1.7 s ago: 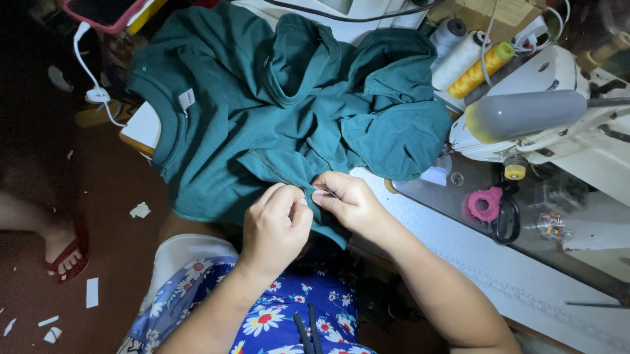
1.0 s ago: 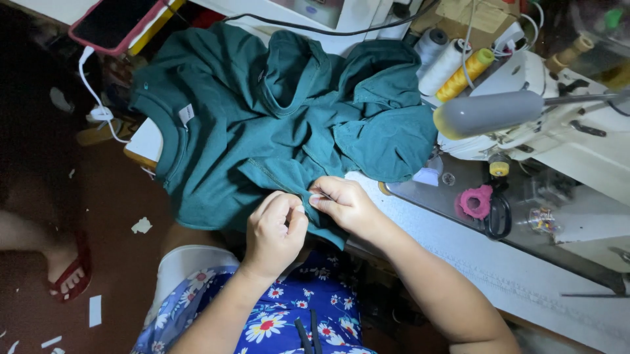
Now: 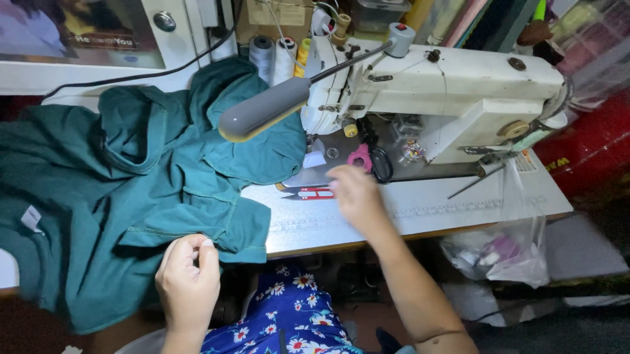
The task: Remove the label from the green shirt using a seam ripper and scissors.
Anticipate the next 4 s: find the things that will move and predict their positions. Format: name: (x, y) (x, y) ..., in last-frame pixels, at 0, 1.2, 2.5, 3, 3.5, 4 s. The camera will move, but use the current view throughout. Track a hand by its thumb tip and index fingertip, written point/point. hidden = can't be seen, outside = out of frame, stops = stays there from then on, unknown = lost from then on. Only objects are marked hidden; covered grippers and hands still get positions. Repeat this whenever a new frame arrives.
green shirt: (138, 187) (152, 195) (152, 195) (152, 195) (141, 194) (138, 175)
left hand: (202, 246)/(209, 248) outside unknown
right hand: (335, 185)/(328, 174) (339, 232)/(345, 196) (347, 190)/(342, 179) (319, 205)/(306, 185) (165, 188)/(173, 156) (226, 163)/(219, 157)

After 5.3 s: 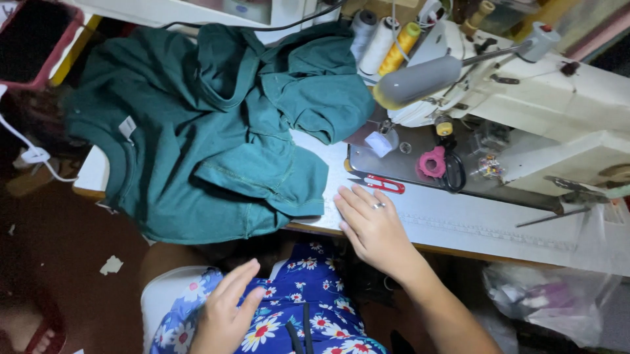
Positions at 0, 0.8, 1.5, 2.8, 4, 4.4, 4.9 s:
green shirt: (217, 133) (216, 125) (222, 120) (219, 127) (215, 120) stops
small razor blade: hidden (323, 193) (270, 151) (266, 175) (259, 191) (255, 189) (251, 190)
left hand: (260, 289)/(257, 265) (254, 191)/(223, 162) (235, 192)/(230, 191) (229, 196)/(233, 199) (235, 199)/(240, 201) stops
right hand: (342, 222)/(336, 198) (326, 192)/(320, 185) (267, 158)/(267, 156) (259, 182)/(267, 184) (255, 191)/(265, 199) (253, 189)/(263, 199) (249, 190)/(262, 200)

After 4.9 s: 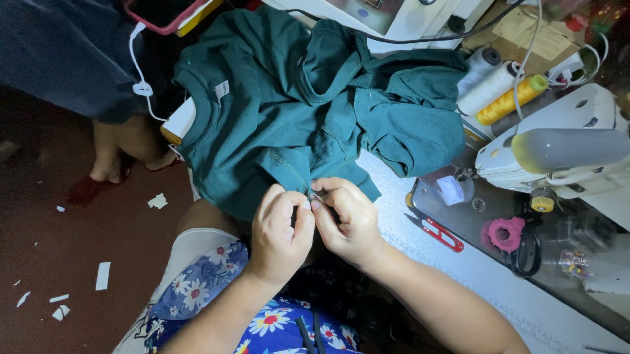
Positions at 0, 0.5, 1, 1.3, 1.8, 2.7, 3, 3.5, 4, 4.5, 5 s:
small razor blade: (316, 198) (319, 198) (316, 200) (315, 198) (313, 199) (325, 189) (318, 200) (312, 198) (310, 198) (323, 196) (338, 193)
right hand: (314, 197)/(323, 211) (319, 199)/(326, 212) (313, 199)/(321, 210) (311, 198)/(320, 210) (309, 199)/(321, 212) (320, 191)/(327, 199) (316, 200)/(320, 205) (311, 200)/(316, 203) (310, 199)/(317, 204) (312, 199)/(317, 206) (330, 197)/(331, 199)

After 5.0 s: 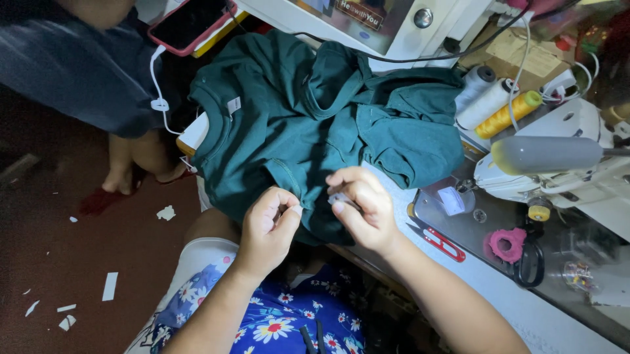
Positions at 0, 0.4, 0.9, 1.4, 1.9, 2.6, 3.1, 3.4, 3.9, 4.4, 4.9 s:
small razor blade: (339, 199) (321, 208) (314, 208) (318, 206) (321, 204) (318, 208) (314, 208) (313, 208) (320, 202) (314, 206) (324, 187)
left hand: (296, 208)/(297, 213) (297, 210)/(301, 214) (299, 211)/(302, 213) (298, 210)/(301, 214) (295, 209)/(299, 213) (298, 211)/(301, 214) (297, 211)/(301, 214) (297, 211)/(301, 215) (294, 209)/(299, 215) (297, 211)/(302, 215) (305, 207)/(302, 186)
right hand: (331, 202)/(333, 205) (316, 209)/(322, 214) (315, 208)/(321, 216) (316, 205)/(319, 217) (320, 206)/(324, 211) (315, 209)/(320, 215) (312, 209)/(318, 215) (312, 210)/(317, 217) (317, 203)/(321, 208) (311, 206)/(316, 210) (319, 192)/(325, 199)

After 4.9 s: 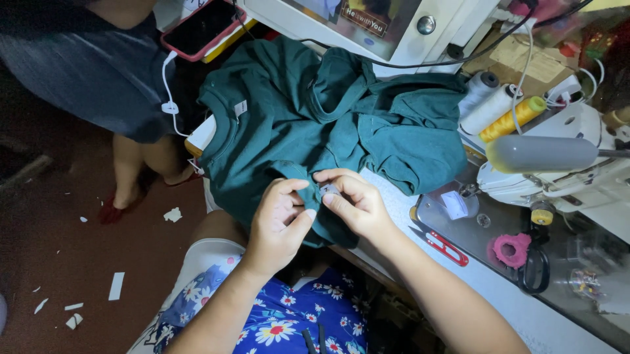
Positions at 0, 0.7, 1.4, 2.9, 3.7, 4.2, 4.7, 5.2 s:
small razor blade: (330, 190) (398, 175) (351, 195) (327, 200) (311, 208) (309, 208) (311, 207) (335, 189)
left hand: (310, 209)/(307, 189) (310, 219)/(321, 150) (315, 222)/(313, 185) (299, 204)/(301, 210) (294, 210)/(297, 215) (295, 210)/(296, 215) (293, 210)/(296, 214) (278, 201)/(282, 212)
right hand: (325, 194)/(330, 202) (397, 180)/(403, 195) (349, 199)/(351, 206) (325, 203)/(324, 210) (310, 212)/(319, 222) (306, 213)/(315, 219) (309, 211)/(317, 218) (331, 195)/(333, 204)

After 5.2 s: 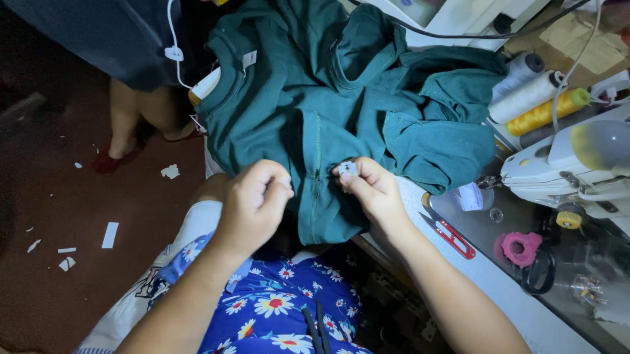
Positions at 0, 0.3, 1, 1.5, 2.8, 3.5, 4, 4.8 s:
small razor blade: (348, 169) (354, 169) (341, 157) (345, 166) (340, 166) (320, 175) (317, 170) (340, 155)
left hand: (286, 176)/(290, 188) (322, 182)/(309, 185) (308, 175)/(306, 177) (304, 177)/(302, 185) (301, 175)/(298, 187) (295, 172)/(298, 178) (298, 172)/(300, 178) (313, 170)/(300, 178)
right hand: (343, 175)/(344, 185) (348, 171)/(346, 178) (335, 168)/(333, 165) (339, 170)/(337, 176) (338, 177)/(338, 187) (320, 179)/(327, 189) (316, 178)/(326, 187) (336, 166)/(336, 172)

